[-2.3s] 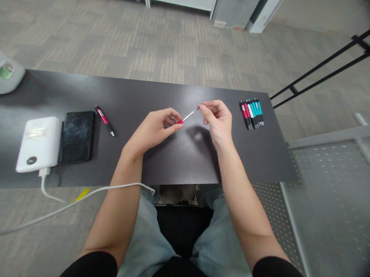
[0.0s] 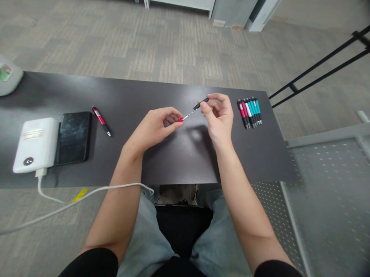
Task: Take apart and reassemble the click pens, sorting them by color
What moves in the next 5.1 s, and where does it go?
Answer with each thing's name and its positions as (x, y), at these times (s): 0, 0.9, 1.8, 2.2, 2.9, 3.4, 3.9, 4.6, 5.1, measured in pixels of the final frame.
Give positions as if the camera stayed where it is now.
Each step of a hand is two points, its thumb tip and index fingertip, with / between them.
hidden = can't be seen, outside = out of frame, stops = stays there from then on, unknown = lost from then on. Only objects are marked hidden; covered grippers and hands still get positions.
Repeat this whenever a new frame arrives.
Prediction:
pink click pen: (180, 120) (177, 119) (177, 118) (177, 121) (177, 121) (176, 121) (179, 119) (151, 104) (149, 114)
black pen grip: (201, 104) (208, 102) (189, 115) (187, 120) (186, 120) (185, 119) (186, 118) (160, 100) (159, 112)
left hand: (184, 125)/(182, 123) (183, 123)/(180, 121) (183, 121)/(178, 121) (183, 123)/(178, 123) (183, 124)/(177, 124) (181, 123)/(178, 124) (179, 122)/(179, 124) (154, 109)/(154, 109) (150, 118)/(152, 117)
right hand: (195, 99)/(202, 97) (206, 97)/(210, 94) (181, 116)/(192, 114) (183, 111)/(196, 125) (181, 115)/(193, 126) (178, 117)/(192, 123) (181, 117)/(190, 122) (174, 118)/(180, 116) (173, 119)/(174, 121)

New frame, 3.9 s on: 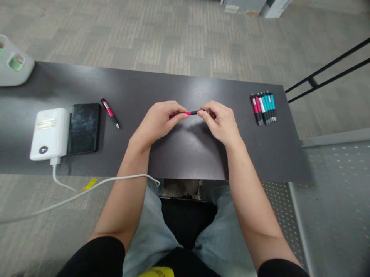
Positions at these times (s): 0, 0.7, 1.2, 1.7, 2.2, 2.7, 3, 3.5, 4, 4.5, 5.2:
pink click pen: (188, 113) (160, 97) (158, 107) (179, 108) (199, 112) (203, 113) (202, 114) (202, 114) (202, 113) (204, 114) (252, 107)
black pen grip: (195, 112) (170, 93) (167, 105) (190, 107) (209, 113) (212, 113) (212, 114) (212, 113) (211, 113) (213, 115) hidden
small metal pen tip: hidden (175, 112) (182, 114) (201, 106) hidden hidden hidden hidden hidden hidden hidden
left hand: (187, 116)/(187, 119) (163, 101)/(163, 102) (159, 111)/(160, 110) (180, 111)/(180, 112) (199, 114)/(198, 114) (203, 115)/(201, 113) (204, 116)/(201, 116) (204, 117)/(201, 117) (204, 115)/(200, 117) (207, 116)/(203, 114) (203, 116)/(195, 110)
right hand: (190, 111)/(199, 117) (183, 111)/(189, 110) (181, 113)/(182, 115) (196, 107)/(202, 107) (214, 103)/(215, 120) (215, 103)/(222, 121) (215, 103)/(222, 121) (213, 104)/(223, 121) (212, 103)/(222, 122) (210, 117)/(213, 116) (256, 119)/(260, 118)

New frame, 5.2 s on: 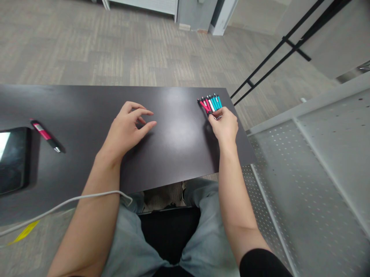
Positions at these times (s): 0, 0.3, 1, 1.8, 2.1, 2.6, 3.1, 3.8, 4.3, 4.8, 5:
pink click pen: (46, 135) (46, 135) (46, 135) (61, 125) (111, 113) (156, 122) (163, 124) (160, 119) (164, 121) stops
black pen grip: hidden hidden hidden hidden (126, 105) (148, 117) (158, 115) (156, 111) (159, 114) (165, 113) (163, 114)
left hand: (158, 123)/(152, 118) (158, 123)/(154, 119) (136, 118)/(135, 115) (63, 136)/(66, 120) (111, 127)/(113, 110) (159, 121)/(150, 109) (151, 98)/(158, 103) (149, 97)/(155, 105) (158, 98)/(156, 108) (125, 110)/(126, 108) (126, 121)/(129, 120)
right hand: (210, 118)/(213, 117) (209, 119)/(209, 119) (216, 109)/(217, 111) (172, 117)/(173, 114) (151, 125)/(156, 124) (159, 128)/(161, 127) (161, 116)/(158, 135) (156, 115)/(162, 126) (156, 120)/(164, 122) (162, 117)/(168, 122) (161, 119)/(167, 122)

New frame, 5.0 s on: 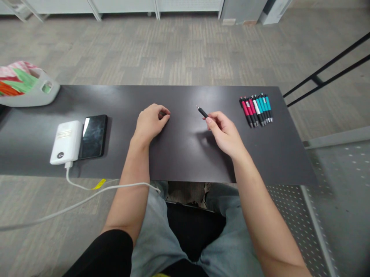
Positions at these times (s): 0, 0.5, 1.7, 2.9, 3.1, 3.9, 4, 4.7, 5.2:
black pen grip: (203, 112) (202, 108) (198, 105) (195, 106) (194, 106) (170, 96) (168, 100) (175, 117) (175, 117)
left hand: (167, 117)/(169, 116) (193, 106)/(194, 99) (206, 101)/(199, 105) (207, 102)/(190, 110) (206, 102)/(190, 109) (176, 87)/(166, 92) (176, 95)/(165, 94) (177, 123)/(176, 112) (176, 124)/(175, 113)
right hand: (201, 117)/(205, 121) (199, 111)/(196, 124) (196, 114)/(191, 119) (190, 116)/(195, 117) (194, 114)/(196, 117) (197, 120)/(200, 122) stops

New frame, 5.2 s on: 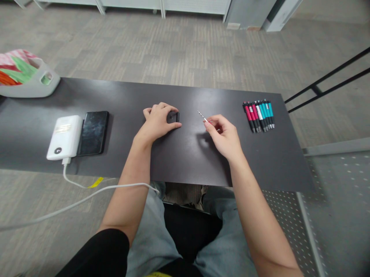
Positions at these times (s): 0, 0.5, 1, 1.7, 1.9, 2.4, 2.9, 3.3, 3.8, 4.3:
pink click pen: (207, 122) (205, 124) (214, 120) (212, 122) (211, 123) (213, 127) (223, 119) (223, 121) (215, 122) (213, 126)
white ink refill: (202, 116) (199, 119) (209, 115) (206, 117) (205, 117) (201, 121) (196, 117) (197, 118) (193, 120) (191, 121)
left hand: (178, 124)/(177, 114) (198, 114)/(192, 116) (183, 113)/(184, 112) (183, 122)/(187, 117) (185, 122)/(188, 116) (192, 117)/(193, 117) (186, 117)/(185, 122) (192, 124)/(189, 130) (193, 126)/(199, 122) (192, 125)/(198, 120)
right hand: (200, 123)/(204, 125) (197, 125)/(201, 127) (207, 122)/(211, 124) (204, 123)/(208, 125) (203, 124)/(206, 126) (202, 127)/(203, 127) (216, 121)/(218, 120) (214, 121)/(220, 119) (212, 125)/(210, 123) (208, 129)/(210, 121)

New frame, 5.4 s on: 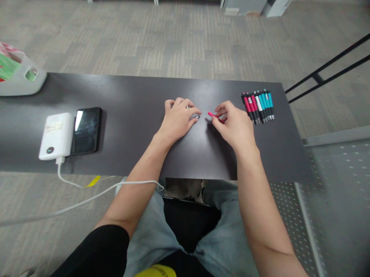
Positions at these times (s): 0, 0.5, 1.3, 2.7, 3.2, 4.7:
pink click pen: (214, 116) (220, 114) (211, 119) (204, 117) (205, 117) (222, 101)
small white click plunger: (198, 117) (198, 117) (198, 117) (198, 117) (198, 117) (194, 103)
right hand: (213, 120)/(214, 114) (218, 114)/(217, 105) (209, 116)/(207, 108) (215, 121)/(216, 118) (198, 121)/(192, 115) (210, 104)/(214, 100)

